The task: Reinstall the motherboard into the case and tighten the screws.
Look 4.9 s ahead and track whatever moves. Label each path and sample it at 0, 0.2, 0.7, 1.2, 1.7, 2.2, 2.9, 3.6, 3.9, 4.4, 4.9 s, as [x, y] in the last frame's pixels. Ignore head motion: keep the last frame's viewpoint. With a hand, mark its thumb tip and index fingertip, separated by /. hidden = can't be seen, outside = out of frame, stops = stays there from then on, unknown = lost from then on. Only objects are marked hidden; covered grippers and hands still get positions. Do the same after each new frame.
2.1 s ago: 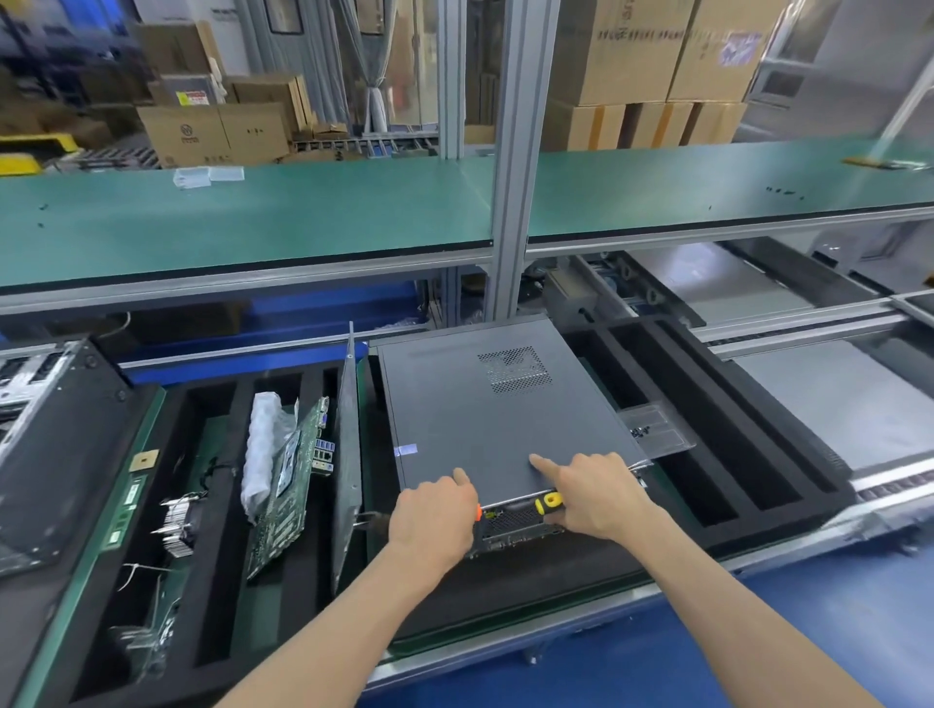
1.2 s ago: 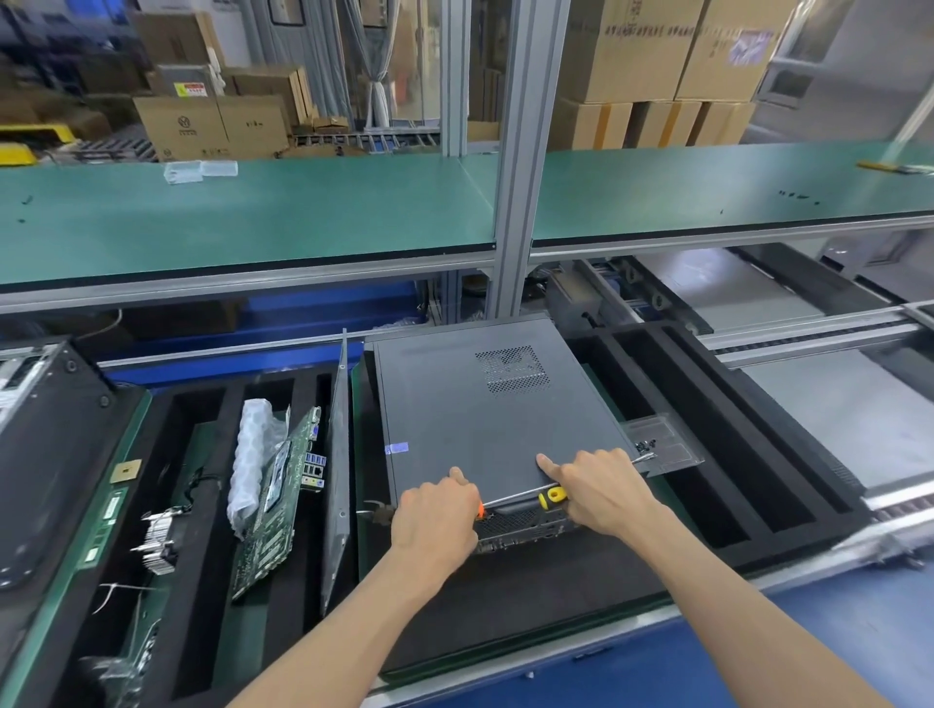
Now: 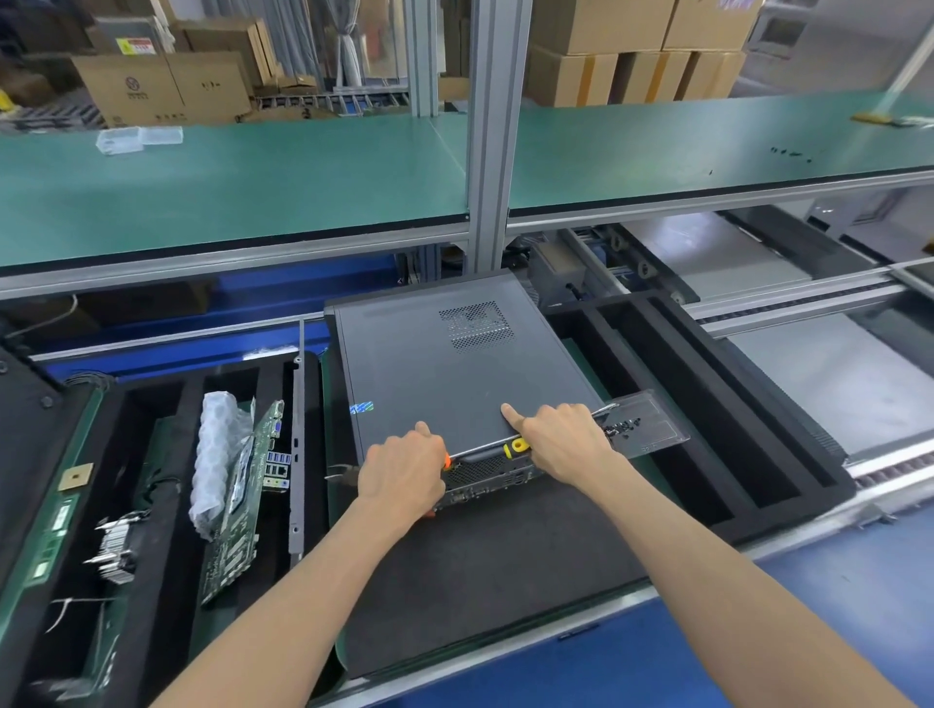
yellow and black screwdriver: [518, 445] [525, 464] [529, 519] [526, 543] [512, 523] [524, 481] [572, 510] [623, 465] stops
long orange-handled screwdriver: [448, 461] [446, 476] [462, 528] [459, 542] [462, 535] stops
red-handled cutting pliers: [352, 476] [348, 483] [382, 541] [403, 562] stops
left hand: [415, 464]/[417, 424] [415, 476]/[430, 414] [468, 530]/[452, 517] [472, 554]/[459, 514] [457, 553]/[462, 527] [516, 522]/[525, 528] [540, 483]/[546, 471] [603, 436]/[603, 428] stops
right hand: [541, 428]/[505, 389] [540, 451]/[508, 413] [549, 511]/[536, 497] [544, 539]/[528, 507] [510, 528]/[513, 510] [508, 489]/[528, 501] [589, 519]/[579, 514] [628, 468]/[623, 484] [630, 464]/[628, 481] [624, 466]/[606, 474] [618, 464]/[616, 475]

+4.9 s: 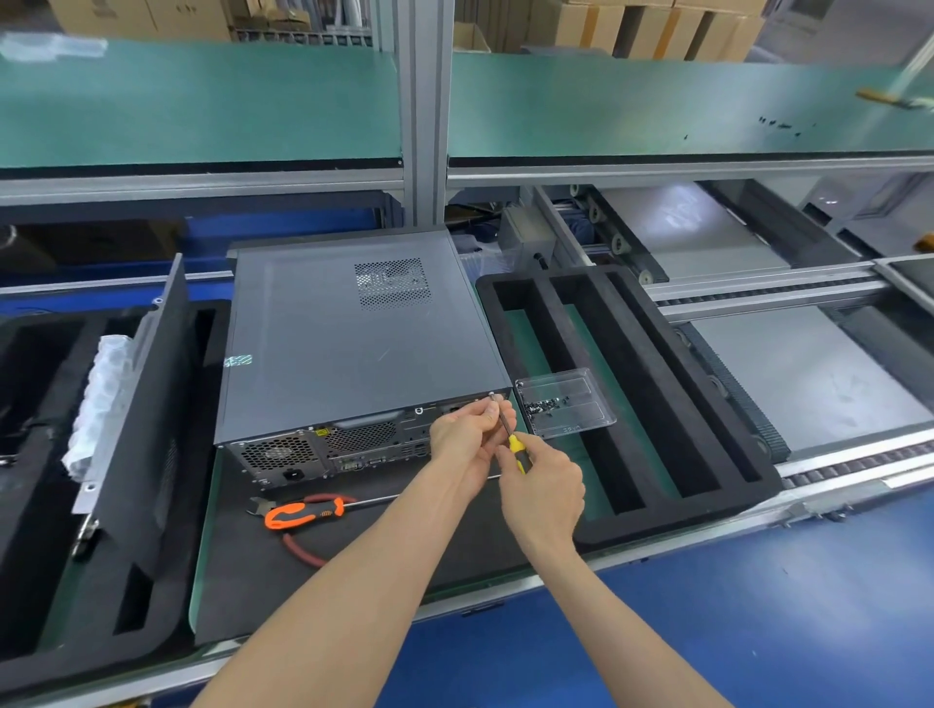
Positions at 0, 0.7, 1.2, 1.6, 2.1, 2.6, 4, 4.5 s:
right hand: [506, 443]/[503, 454] [520, 442]/[501, 466] [512, 442]/[505, 460] [512, 442]/[498, 465] [502, 446]/[511, 452] [508, 441]/[508, 452] [526, 437]/[504, 457] [531, 439]/[507, 462]

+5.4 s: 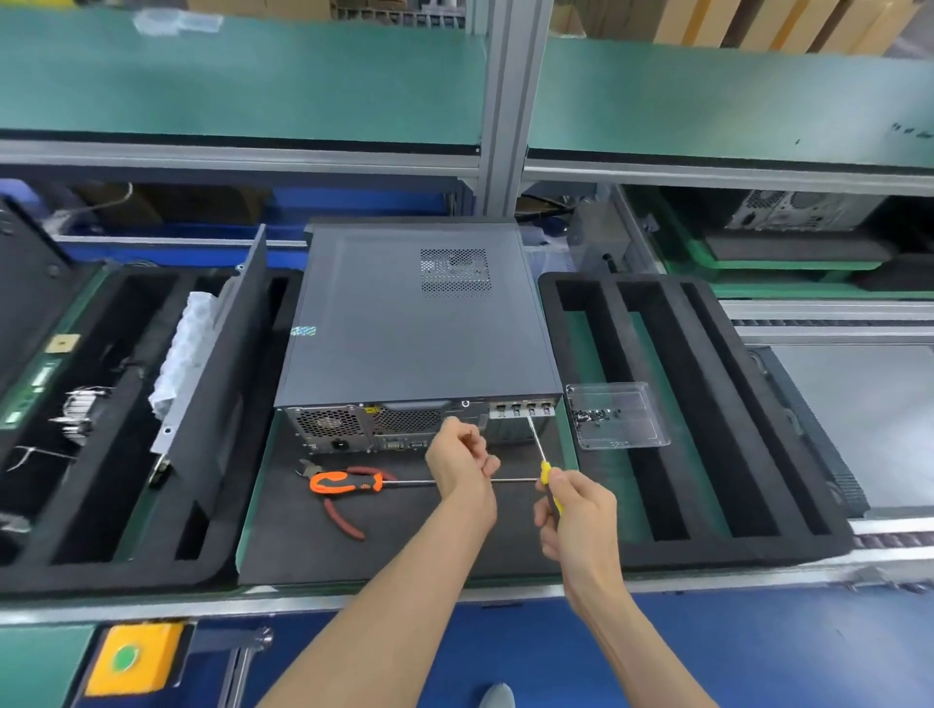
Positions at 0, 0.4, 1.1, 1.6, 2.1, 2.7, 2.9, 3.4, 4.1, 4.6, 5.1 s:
yellow and black screwdriver: [546, 470] [393, 462] [364, 467] [366, 461] [360, 466] [364, 467] [362, 466] [364, 465] [364, 465] [359, 469] [361, 473]
left hand: [474, 433]/[475, 437] [364, 411]/[386, 415] [357, 425]/[369, 414] [358, 422]/[370, 414] [357, 417]/[367, 416] [358, 409]/[369, 415] [360, 408]/[369, 415] [360, 409]/[370, 413] [348, 420]/[363, 416] [354, 415]/[343, 428] [355, 416]/[344, 428]
right hand: [552, 472]/[536, 495] [401, 462]/[392, 486] [373, 470]/[347, 487] [372, 462]/[355, 483] [366, 466]/[331, 483] [346, 463]/[343, 476] [375, 457]/[349, 486] [376, 461]/[347, 487] [373, 455]/[351, 478] [366, 459]/[346, 484] [366, 453]/[355, 473]

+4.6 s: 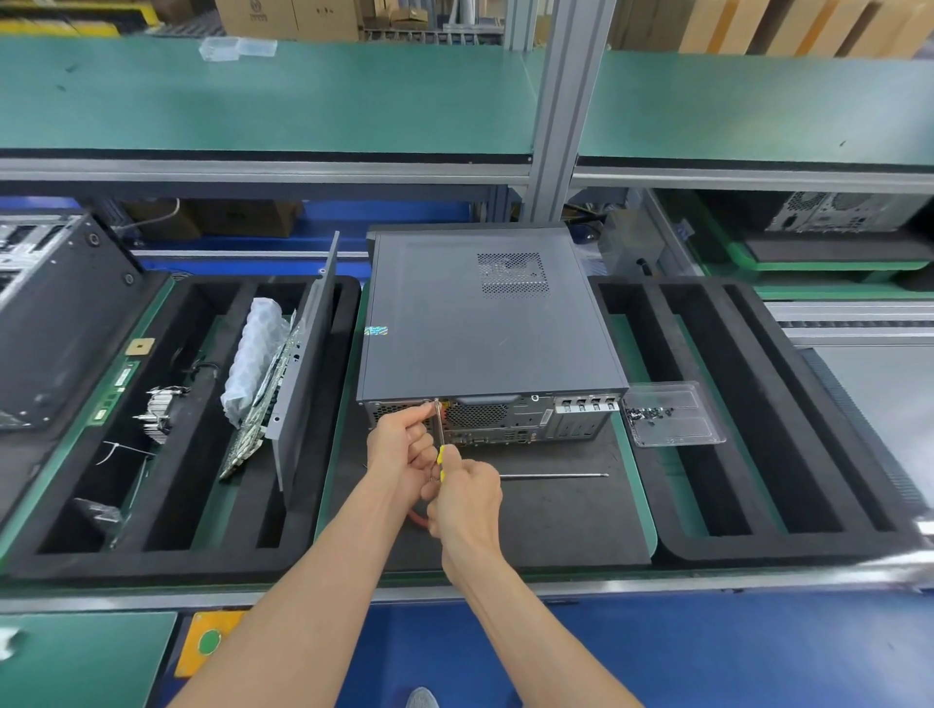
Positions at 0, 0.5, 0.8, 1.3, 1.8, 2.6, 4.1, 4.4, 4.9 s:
yellow and black screwdriver: [441, 458] [443, 462] [450, 455] [456, 461] [465, 458] [453, 455] [445, 455] stops
left hand: [432, 408]/[424, 420] [432, 409]/[427, 419] [430, 409]/[438, 412] [439, 407]/[435, 415] [436, 409]/[442, 417] [436, 411]/[437, 418] [434, 413]/[439, 412] stops
right hand: [448, 448]/[432, 472] [449, 443]/[438, 462] [442, 453]/[450, 454] [450, 459]/[453, 462] [455, 451]/[462, 455] [447, 448]/[453, 452] [464, 445]/[445, 461] [432, 456]/[441, 459] [452, 458]/[425, 471]

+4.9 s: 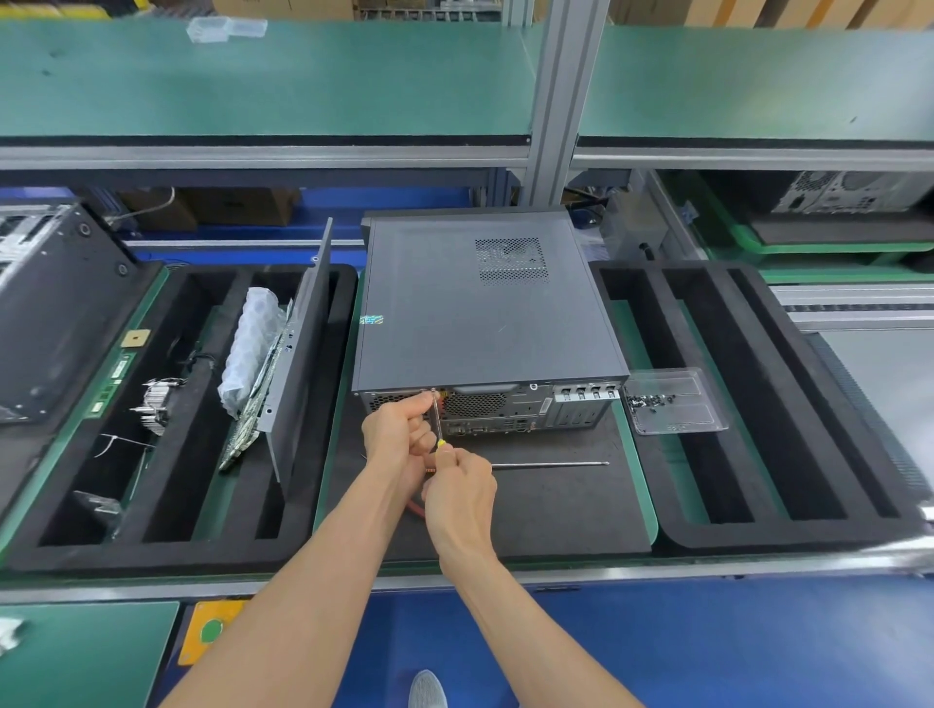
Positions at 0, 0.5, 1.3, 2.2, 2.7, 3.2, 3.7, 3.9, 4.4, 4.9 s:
yellow and black screwdriver: [441, 445] [442, 447] [447, 444] [444, 445] [448, 443] [447, 443] [447, 434] [452, 443] [469, 460] [507, 475]
left hand: [431, 401]/[439, 399] [431, 402]/[436, 403] [433, 394]/[443, 398] [432, 395]/[445, 395] [435, 395]/[434, 401] [434, 395]/[429, 404] [437, 396]/[432, 403] [435, 397]/[438, 403] [418, 419]/[418, 426] [489, 399]/[472, 425]
right hand: [449, 448]/[421, 462] [434, 437]/[429, 446] [442, 431]/[443, 444] [458, 432]/[435, 464] [440, 434]/[442, 447] [440, 433]/[437, 446] [454, 427]/[454, 440] [450, 437]/[447, 461] [460, 454]/[461, 471] [497, 470]/[507, 485]

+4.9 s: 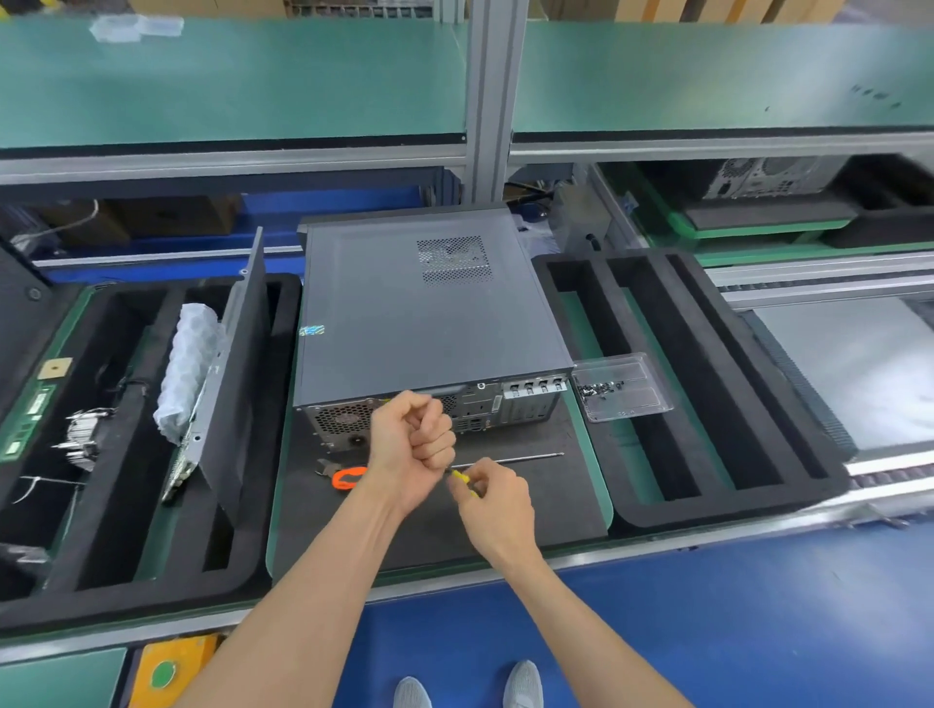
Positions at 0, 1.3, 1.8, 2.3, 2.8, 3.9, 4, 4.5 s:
grey vented side panel: [425, 302] [425, 302] [425, 302] [425, 302] [426, 301] [440, 287] [461, 271] [639, 241]
yellow and black screwdriver: [461, 477] hidden hidden [473, 495] stops
left hand: [435, 403]/[418, 431] [622, 331]/[647, 355] [625, 334]/[644, 357] [416, 418]/[436, 430] [426, 368]/[421, 394] [449, 349]/[432, 340] [468, 329]/[453, 316] [623, 258]/[630, 270]

